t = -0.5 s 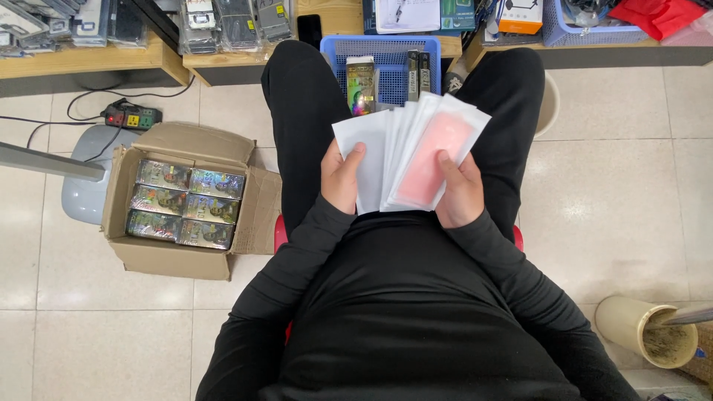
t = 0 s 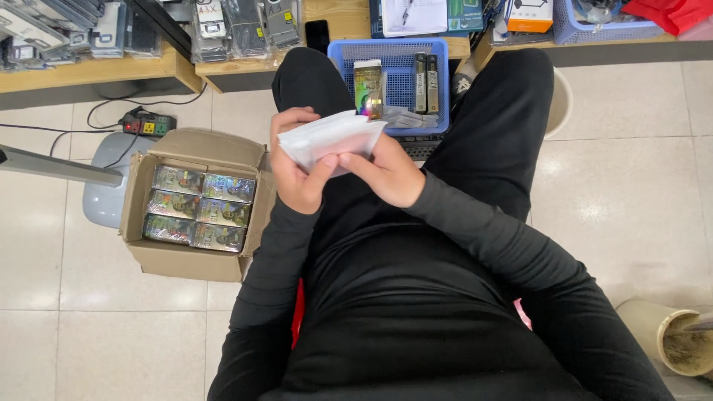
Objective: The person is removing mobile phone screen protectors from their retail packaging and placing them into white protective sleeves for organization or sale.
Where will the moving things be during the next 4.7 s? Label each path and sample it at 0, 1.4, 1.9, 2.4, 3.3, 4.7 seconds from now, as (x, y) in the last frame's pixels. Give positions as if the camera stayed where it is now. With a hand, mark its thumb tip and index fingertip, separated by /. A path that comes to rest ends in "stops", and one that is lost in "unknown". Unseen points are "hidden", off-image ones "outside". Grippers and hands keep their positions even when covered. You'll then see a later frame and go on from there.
stack of screen protectors in white sleeves: (332, 139) (345, 71) outside outside (508, 64) (451, 122)
green and gold retail box: (368, 88) (368, 88) (371, 70) (388, 60) (392, 119) (402, 192)
left hand: (338, 152)/(317, 125) (388, 95)/(308, 37) (389, 85)/(358, 63) (395, 78)/(378, 38) (389, 122)/(372, 82) (401, 176)/(392, 160)
right hand: (337, 153)/(333, 143) (364, 83)/(333, 67) outside outside (490, 87)/(462, 51) (425, 154)/(433, 120)

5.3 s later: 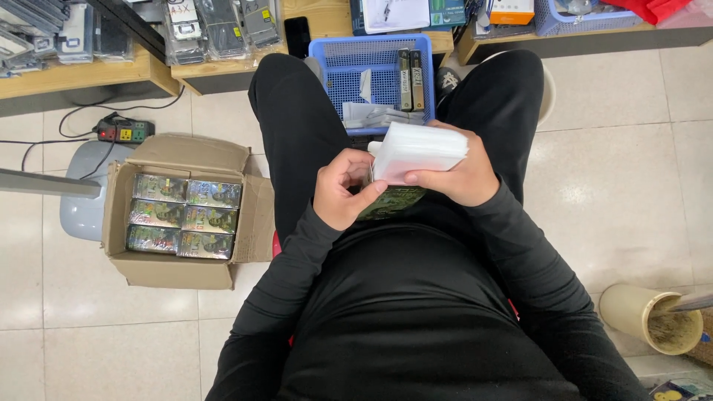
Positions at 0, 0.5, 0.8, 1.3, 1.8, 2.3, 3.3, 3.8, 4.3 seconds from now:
stack of screen protectors in white sleeves: (417, 154) (391, 172) (386, 182) (387, 191) hidden hidden hidden hidden hidden
green and gold retail box: (390, 198) (386, 196) (388, 201) (389, 203) (382, 187) (382, 192) (375, 164) (327, 98) (282, 77)
left hand: (387, 181)/(378, 161) (380, 179)/(375, 159) (386, 194)/(380, 169) (387, 201)/(381, 176) (365, 173)/(363, 165) (368, 170)/(372, 161) (389, 162)/(369, 117) (318, 71)/(301, 39) (243, 51)/(277, 28)
right hand: (404, 178)/(412, 148) (398, 169)/(392, 167) (401, 178)/(402, 182) (404, 187)/(407, 191) (404, 169)/(403, 155) (405, 168)/(404, 157) (391, 133)/(386, 118) (381, 72)/(372, 65) (423, 14)/outside

